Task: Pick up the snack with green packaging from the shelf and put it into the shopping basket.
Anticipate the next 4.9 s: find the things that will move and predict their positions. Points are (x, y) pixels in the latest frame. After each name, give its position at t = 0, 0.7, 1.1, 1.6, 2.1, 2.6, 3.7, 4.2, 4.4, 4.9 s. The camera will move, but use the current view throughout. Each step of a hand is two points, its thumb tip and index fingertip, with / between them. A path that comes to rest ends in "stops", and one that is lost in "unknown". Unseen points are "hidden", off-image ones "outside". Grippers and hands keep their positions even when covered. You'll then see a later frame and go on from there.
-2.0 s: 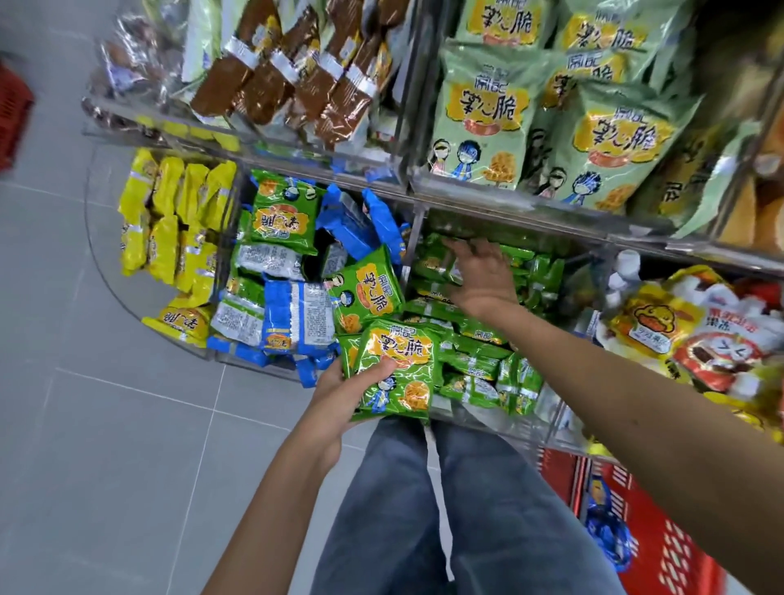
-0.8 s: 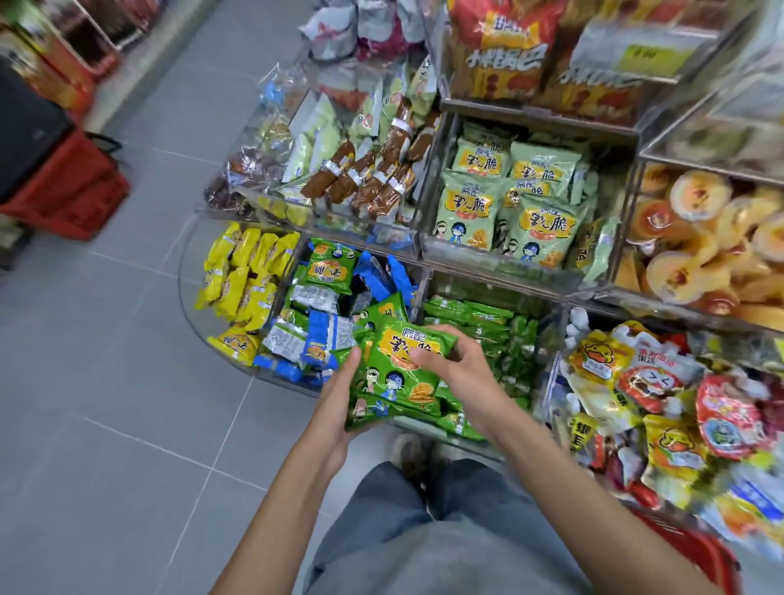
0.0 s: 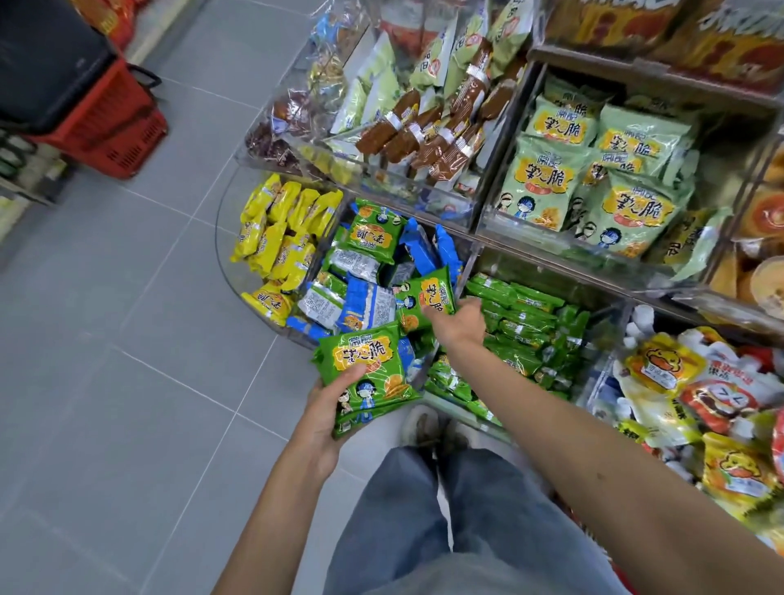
green snack packet: (369, 371) (398, 385) (420, 414) outside outside outside (637, 550) (631, 546) (626, 540) (637, 542)
green snack packet: (425, 299) (486, 350) (563, 459) outside outside outside (620, 531) (645, 553) stops
left hand: (367, 368)/(365, 359) (401, 385)/(396, 371) (425, 415)/(425, 398) outside outside outside/(652, 581) (648, 561)/(626, 541) (643, 557)/(619, 536) (660, 557)/(618, 532) (622, 535)/(609, 526)
right hand: (419, 304)/(457, 303) (485, 347)/(523, 337) (559, 456)/(579, 446) outside outside outside (613, 532)/(615, 536) (649, 560)/(639, 548) (627, 542)/(618, 536) (639, 543)/(638, 551)

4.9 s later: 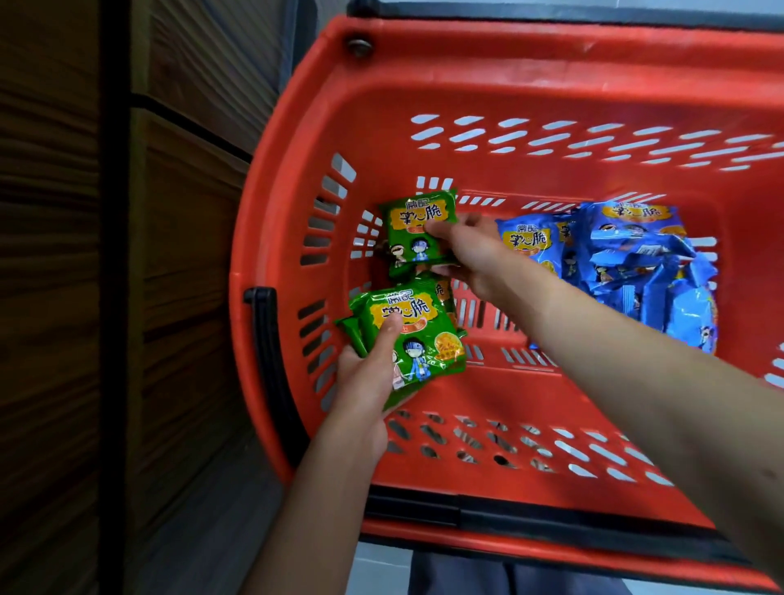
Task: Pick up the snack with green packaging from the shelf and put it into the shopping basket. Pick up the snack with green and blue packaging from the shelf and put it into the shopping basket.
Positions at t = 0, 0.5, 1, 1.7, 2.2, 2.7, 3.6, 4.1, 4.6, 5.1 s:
green snack packet: (410, 331) (411, 334) (433, 298) (415, 324) (415, 324) (415, 324) (415, 324) (415, 324) hidden hidden
green snack packet: (354, 337) (354, 337) (387, 358) (400, 346) (405, 245) (407, 240) (407, 240) (407, 240) hidden hidden
left hand: (402, 311)/(394, 333) (400, 310)/(392, 327) (370, 349)/(365, 333) (382, 344)/(396, 342) (418, 431)/(403, 414) (422, 426)/(404, 404) unknown
right hand: (422, 225)/(439, 223) (426, 260)/(426, 278) (446, 291)/(453, 284) (419, 320)/(422, 347) (418, 258)/(441, 252) (437, 303)/(448, 284) unknown

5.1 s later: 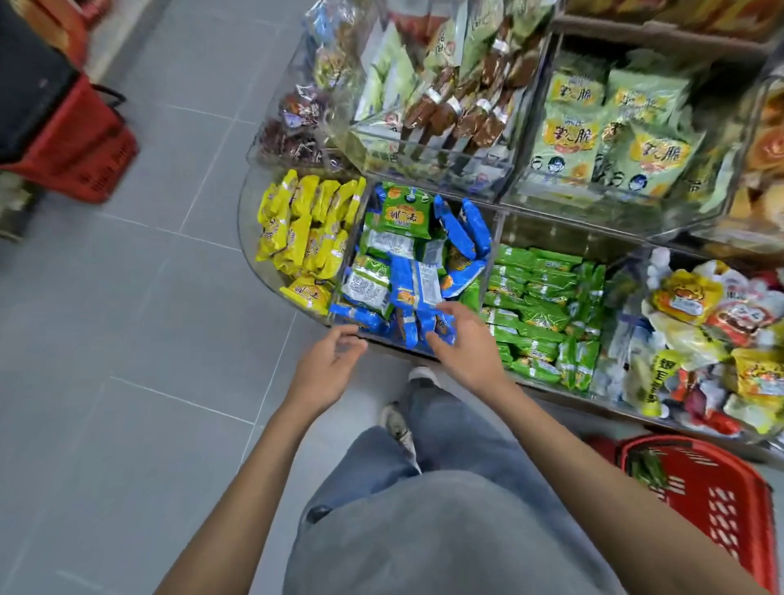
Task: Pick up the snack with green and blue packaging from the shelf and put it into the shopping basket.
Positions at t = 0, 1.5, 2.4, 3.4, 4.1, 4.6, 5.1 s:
blue snack packet: (414, 283) (303, 321) (306, 299) (291, 261) (298, 250) (337, 227) hidden
green snack packet: (366, 286) (360, 286) (374, 280) (326, 259) (333, 253) (357, 240) hidden
green snack packet: (404, 211) (404, 211) (404, 211) (403, 207) (400, 214) (399, 216) (368, 254)
left hand: (361, 340)/(362, 329) (285, 301)/(292, 308) (286, 283)/(289, 282) (315, 241)/(312, 245) (323, 232)/(311, 240) (348, 204)/(332, 217) (353, 228)/(368, 250)
right hand: (427, 332)/(437, 304) (358, 288)/(367, 265) (371, 266)/(387, 252) (398, 205)/(429, 238) (400, 221)/(414, 215) (394, 186)/(404, 175) (370, 213)/(367, 211)

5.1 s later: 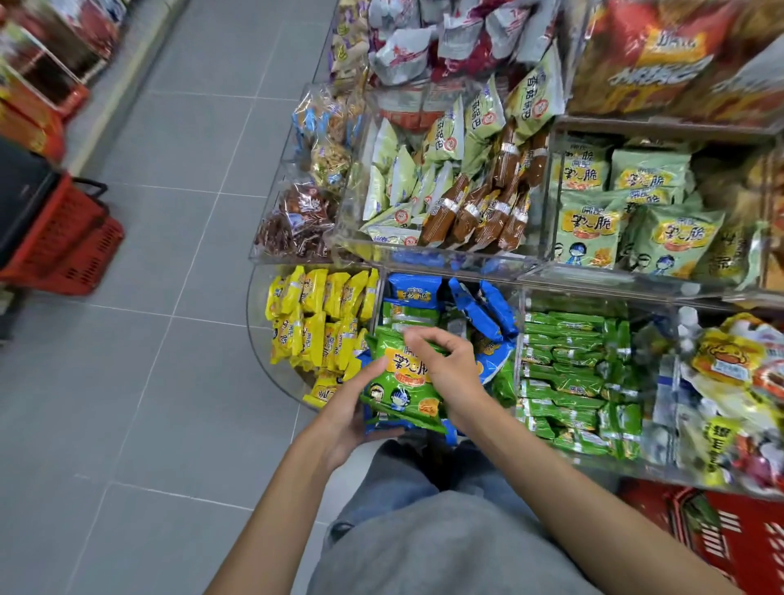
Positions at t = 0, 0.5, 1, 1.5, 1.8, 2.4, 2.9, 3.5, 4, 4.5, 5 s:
green snack packet: (408, 378) (353, 396) (350, 384) (376, 409) (398, 441) (643, 574) outside outside (718, 543) (721, 539) (725, 534)
green snack packet: (410, 315) (408, 331) (405, 326) (488, 368) (535, 437) outside outside outside (676, 511) (697, 515) (697, 515)
left hand: (394, 362)/(406, 370) (347, 389)/(351, 386) (346, 372)/(345, 372) (374, 403)/(373, 393) (399, 435)/(396, 420) (667, 583)/(661, 573) outside outside (751, 554)/(715, 527) (755, 548)/(718, 524) (770, 540)/(717, 512)
right hand: (403, 333)/(400, 331) (404, 340)/(418, 314) (409, 343)/(408, 304) (478, 369)/(483, 357) (523, 431)/(535, 429) outside outside outside (677, 523)/(672, 524) (743, 550)/(726, 539) (757, 544)/(720, 532)

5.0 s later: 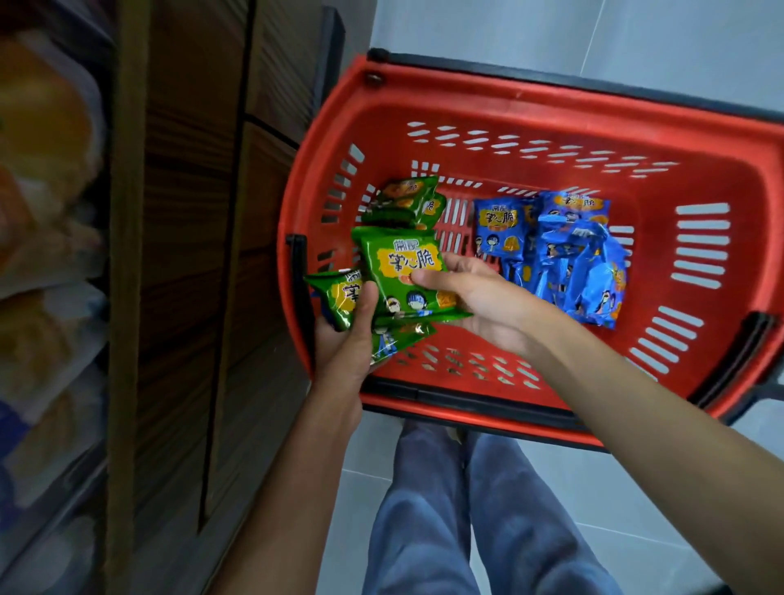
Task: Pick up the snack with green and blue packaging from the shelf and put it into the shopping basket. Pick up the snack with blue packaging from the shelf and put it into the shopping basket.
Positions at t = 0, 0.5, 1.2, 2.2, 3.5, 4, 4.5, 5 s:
blue snack packet: hidden (342, 318) (378, 325) (381, 312) (481, 222) (469, 229) stops
green snack packet: (349, 307) (387, 316) (396, 274) (396, 255) stops
green snack packet: (407, 272) (396, 199) (407, 198) stops
left hand: (382, 280)/(361, 285) (388, 301)/(371, 299) (362, 277)/(376, 287) (376, 312)/(374, 309) (448, 340)/(439, 329) (441, 405)/(412, 366) unknown
right hand: (403, 278)/(410, 264) (401, 199)/(393, 206) (391, 289)/(408, 281) (428, 259)/(421, 275) (525, 230)/(523, 234) (559, 390)/(569, 348) unknown

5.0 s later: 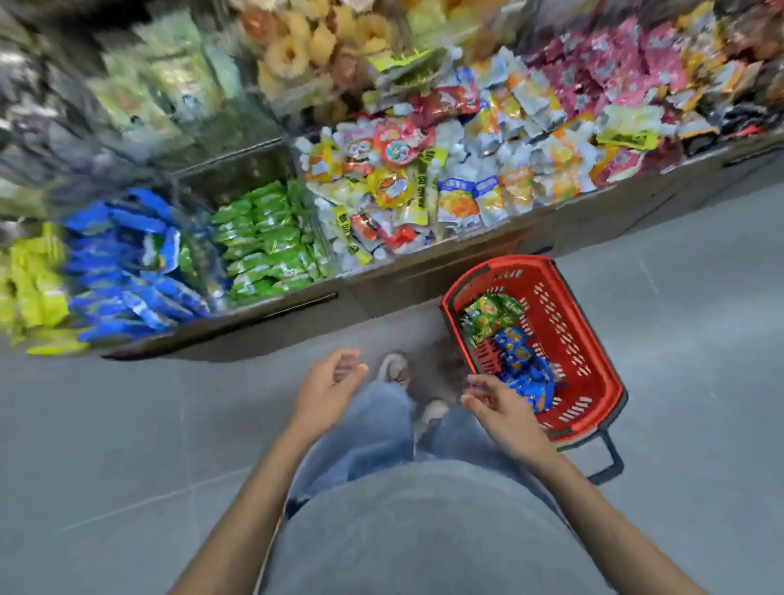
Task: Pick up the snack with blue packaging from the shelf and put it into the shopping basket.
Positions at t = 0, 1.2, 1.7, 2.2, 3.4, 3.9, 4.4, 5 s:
blue snack packet: hidden (116, 287) (152, 283) (84, 254) (1, 305) (9, 285) (27, 285) (45, 315)
blue snack packet: hidden (174, 297) (174, 297) (174, 297) (163, 304) (78, 277) (95, 287) (88, 304)
blue snack packet: hidden (145, 310) (145, 310) (145, 310) hidden hidden hidden (140, 275)
left hand: (361, 367)/(360, 357) (52, 354)/(53, 346) (44, 308)/(47, 302) (26, 277)/(32, 271) (8, 295)/(14, 296) (0, 255)/(35, 266) (56, 255)/(81, 266) (53, 279)/(55, 282)
right hand: (460, 399)/(461, 380) (133, 324)/(142, 317) (164, 298)/(175, 281) (105, 262)/(108, 253) (140, 296)/(150, 284) (23, 245)/(14, 234) (38, 246)/(31, 241) (130, 266)/(158, 275)

